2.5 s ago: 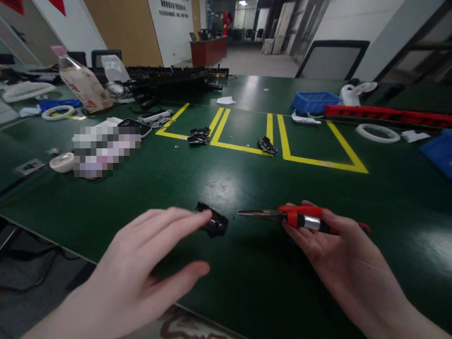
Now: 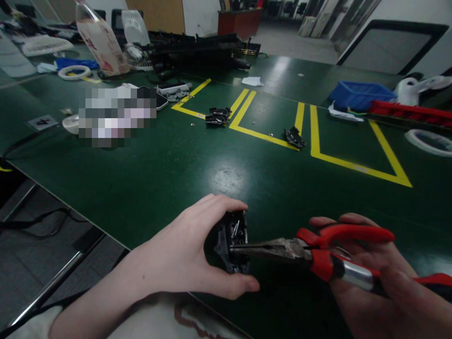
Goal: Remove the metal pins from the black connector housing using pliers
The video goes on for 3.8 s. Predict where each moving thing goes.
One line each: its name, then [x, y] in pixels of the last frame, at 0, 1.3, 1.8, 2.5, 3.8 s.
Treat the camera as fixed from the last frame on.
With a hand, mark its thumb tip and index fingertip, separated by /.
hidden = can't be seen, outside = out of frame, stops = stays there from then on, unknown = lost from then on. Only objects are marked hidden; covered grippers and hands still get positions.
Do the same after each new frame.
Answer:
red-handled needle-nose pliers: hidden hidden [334, 260] [333, 261] [325, 249]
left hand: [245, 274]/[248, 211] [249, 275]/[245, 204] [256, 284]/[244, 210] [254, 280]/[245, 209] [254, 277]/[244, 206]

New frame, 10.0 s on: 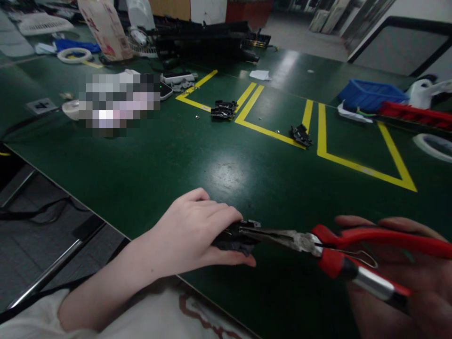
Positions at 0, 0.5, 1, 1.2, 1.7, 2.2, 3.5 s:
black connector housing: [235, 237] [237, 242] [242, 253] [244, 261] [247, 265] [245, 267] [242, 240]
red-handled needle-nose pliers: hidden [320, 239] [317, 238] [320, 247] [323, 246] [324, 247] [357, 257]
left hand: [257, 262]/[239, 228] [260, 270]/[238, 234] [261, 285]/[245, 238] [263, 304]/[249, 243] [257, 306]/[254, 242] [259, 306]/[253, 240] [253, 263]/[255, 216]

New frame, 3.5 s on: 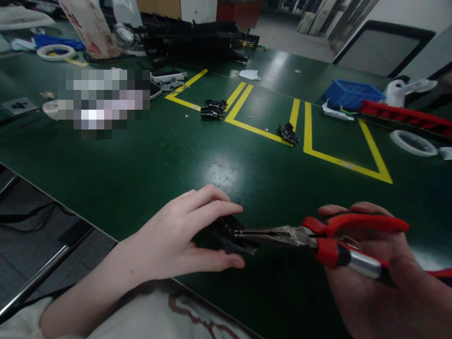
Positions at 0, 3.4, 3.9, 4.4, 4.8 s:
red-handled needle-nose pliers: [333, 244] [315, 248] [318, 250] [320, 253] [332, 274]
left hand: [240, 256]/[243, 211] [241, 270]/[241, 203] [242, 271]/[242, 203] [245, 270]/[241, 205] [245, 284]/[244, 208]
right hand: [365, 235]/[363, 213] [363, 249]/[345, 210] unknown

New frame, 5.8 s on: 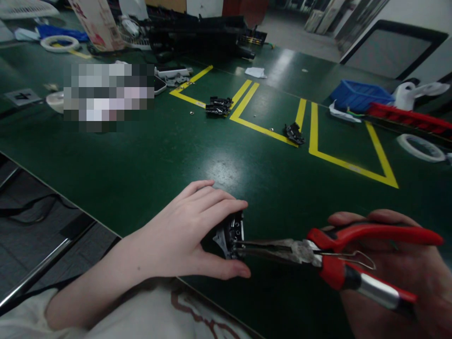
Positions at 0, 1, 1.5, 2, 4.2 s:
red-handled needle-nose pliers: [340, 261] [332, 266] [327, 256] hidden hidden
left hand: [248, 271]/[249, 207] [249, 274]/[248, 209] [243, 262]/[250, 203] [250, 286]/[248, 214] [239, 261]/[250, 204]
right hand: [399, 269]/[370, 214] [389, 303]/[396, 232] [378, 273]/[368, 219] unknown

